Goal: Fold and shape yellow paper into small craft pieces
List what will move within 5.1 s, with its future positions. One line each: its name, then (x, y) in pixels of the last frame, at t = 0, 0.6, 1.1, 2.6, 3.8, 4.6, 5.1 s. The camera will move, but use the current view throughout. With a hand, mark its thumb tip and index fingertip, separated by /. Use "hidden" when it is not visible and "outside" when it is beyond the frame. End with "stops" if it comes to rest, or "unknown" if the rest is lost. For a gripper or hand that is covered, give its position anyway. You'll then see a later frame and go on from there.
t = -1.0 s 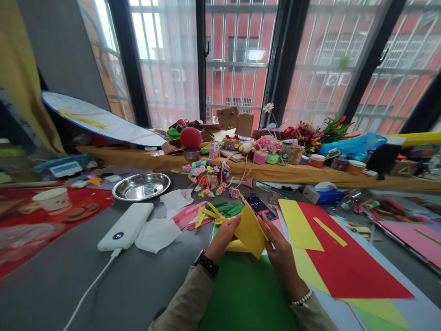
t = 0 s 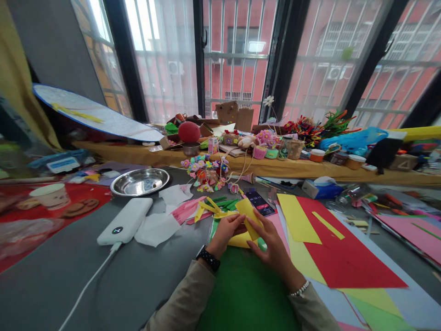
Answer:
yellow paper piece: (249, 218) (259, 238) (262, 238) (257, 229) (255, 226) (263, 245) (263, 249)
left hand: (247, 217)/(249, 219) (257, 231)/(257, 237) (258, 233)/(256, 238) (252, 223)/(252, 227) (249, 221)/(248, 225) (257, 230)/(255, 234) (257, 230)/(253, 237)
right hand: (251, 240)/(248, 219) (265, 224)/(260, 224) (265, 225)/(262, 228) (261, 230)/(259, 232) (263, 231)/(261, 236) (267, 226)/(263, 227) (266, 229)/(264, 228)

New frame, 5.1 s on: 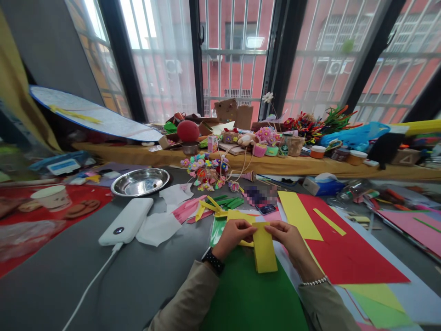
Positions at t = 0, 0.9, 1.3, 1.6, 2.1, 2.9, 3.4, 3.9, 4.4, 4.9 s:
yellow paper piece: (264, 246) (262, 240) (262, 235) (261, 233) (261, 232) (262, 247) (257, 235) (256, 230) stops
left hand: (258, 228)/(254, 234) (256, 226)/(256, 230) (258, 230)/(256, 235) (257, 228)/(255, 232) (258, 232)/(255, 237) (258, 230)/(257, 232) (254, 222)/(252, 226) (248, 219)/(248, 221) (254, 226)/(255, 227) (256, 227)/(257, 232)
right hand: (267, 227)/(265, 226) (267, 225)/(264, 223) (267, 224)/(264, 223) (266, 224)/(265, 224) (265, 225)/(266, 229) (261, 233)/(260, 236) (264, 226)/(262, 229) (269, 224)/(267, 227) (267, 225)/(264, 227) (262, 231)/(257, 231)

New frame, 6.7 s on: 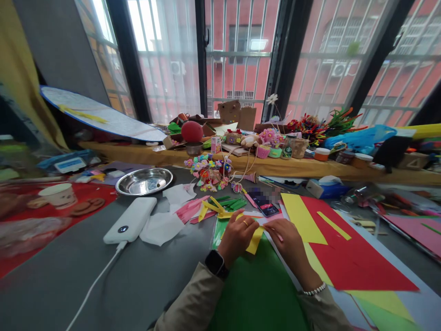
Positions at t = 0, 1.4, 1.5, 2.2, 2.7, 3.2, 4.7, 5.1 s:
left hand: (255, 226)/(260, 229) (253, 224)/(255, 219) (253, 224)/(254, 219) (253, 223)/(254, 220) (251, 223)/(254, 220) (254, 225)/(255, 214) (245, 218)/(247, 220) (246, 219)/(248, 222)

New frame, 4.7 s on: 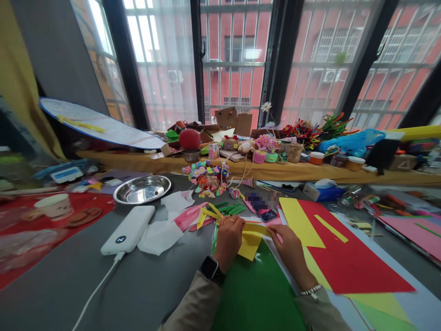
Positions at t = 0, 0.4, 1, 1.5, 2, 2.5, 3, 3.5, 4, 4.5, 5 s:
left hand: (243, 224)/(246, 226) (244, 225)/(246, 227) (245, 225)/(247, 227) (246, 226)/(248, 226) (249, 229)/(253, 230) (252, 232)/(256, 231) (251, 231)/(254, 231) (247, 227)/(250, 228) (246, 229)/(250, 227) (245, 225)/(247, 227) (244, 226)/(247, 225)

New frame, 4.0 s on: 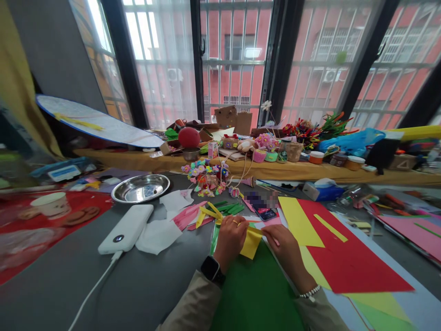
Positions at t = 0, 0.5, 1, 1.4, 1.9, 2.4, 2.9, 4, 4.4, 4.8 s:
left hand: (246, 228)/(250, 226) (244, 225)/(246, 226) (243, 225)/(247, 224) (248, 228)/(249, 215) (251, 230)/(256, 228) (246, 227)/(252, 228) (250, 231)/(256, 232) (250, 231)/(252, 232) (241, 223)/(245, 220) (251, 231)/(254, 232)
right hand: (265, 232)/(261, 231) (267, 231)/(264, 229) (266, 232)/(263, 230) (267, 232)/(262, 230) (264, 234)/(259, 231) (272, 228)/(270, 226) (264, 233)/(260, 233) (272, 229)/(268, 225) (268, 231)/(264, 230) (266, 233)/(261, 231)

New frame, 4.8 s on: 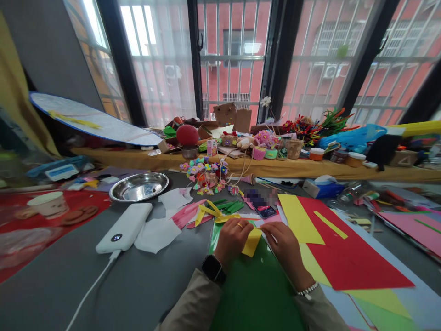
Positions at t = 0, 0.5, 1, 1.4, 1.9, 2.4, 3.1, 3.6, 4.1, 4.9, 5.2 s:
yellow paper piece: (256, 231) (257, 230) (257, 224) (259, 218) (255, 222) (257, 222) (261, 221) (261, 231) stops
left hand: (250, 229)/(253, 229) (251, 230)/(256, 229) (250, 227)/(254, 219) (245, 224)/(249, 222) (241, 219)/(245, 219) (259, 235)/(253, 212) (260, 231)/(254, 212) (256, 225)/(260, 221) (259, 229)/(262, 226) (258, 231)/(263, 229) (259, 232)/(263, 230)
right hand: (265, 231)/(260, 228) (264, 232)/(259, 228) (267, 229)/(262, 227) (280, 223)/(275, 219) (268, 225)/(265, 226) (267, 225)/(266, 232) (270, 223)/(264, 222) (268, 228)/(263, 220) (268, 230)/(262, 225) (267, 231)/(263, 227) (268, 231)/(264, 228)

